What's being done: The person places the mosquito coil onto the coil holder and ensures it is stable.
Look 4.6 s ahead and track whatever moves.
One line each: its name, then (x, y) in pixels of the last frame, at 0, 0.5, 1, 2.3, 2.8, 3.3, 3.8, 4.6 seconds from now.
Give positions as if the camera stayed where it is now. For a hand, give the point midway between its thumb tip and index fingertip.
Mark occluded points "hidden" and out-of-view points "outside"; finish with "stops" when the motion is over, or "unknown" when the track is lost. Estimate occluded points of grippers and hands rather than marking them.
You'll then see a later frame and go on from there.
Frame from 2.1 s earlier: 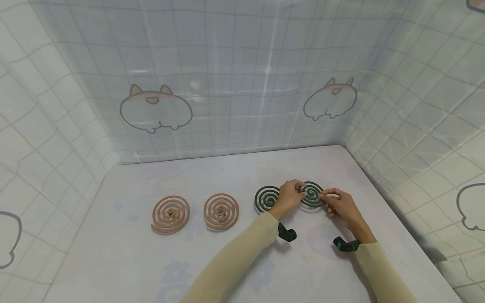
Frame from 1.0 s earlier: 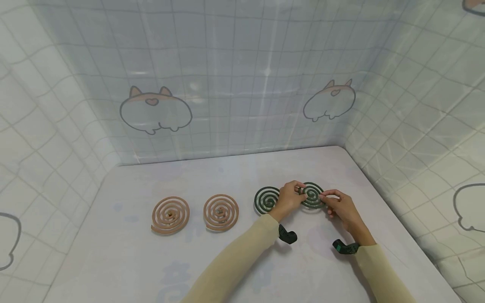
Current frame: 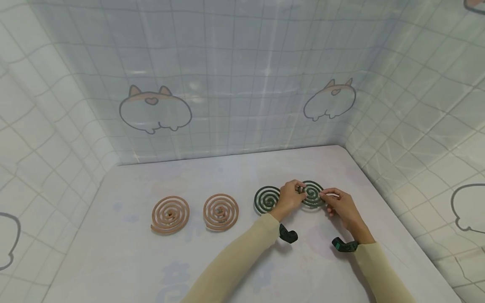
right hand: (316, 196) (317, 197) (314, 195) (311, 195) (313, 195) (316, 193) (327, 188) (327, 184)

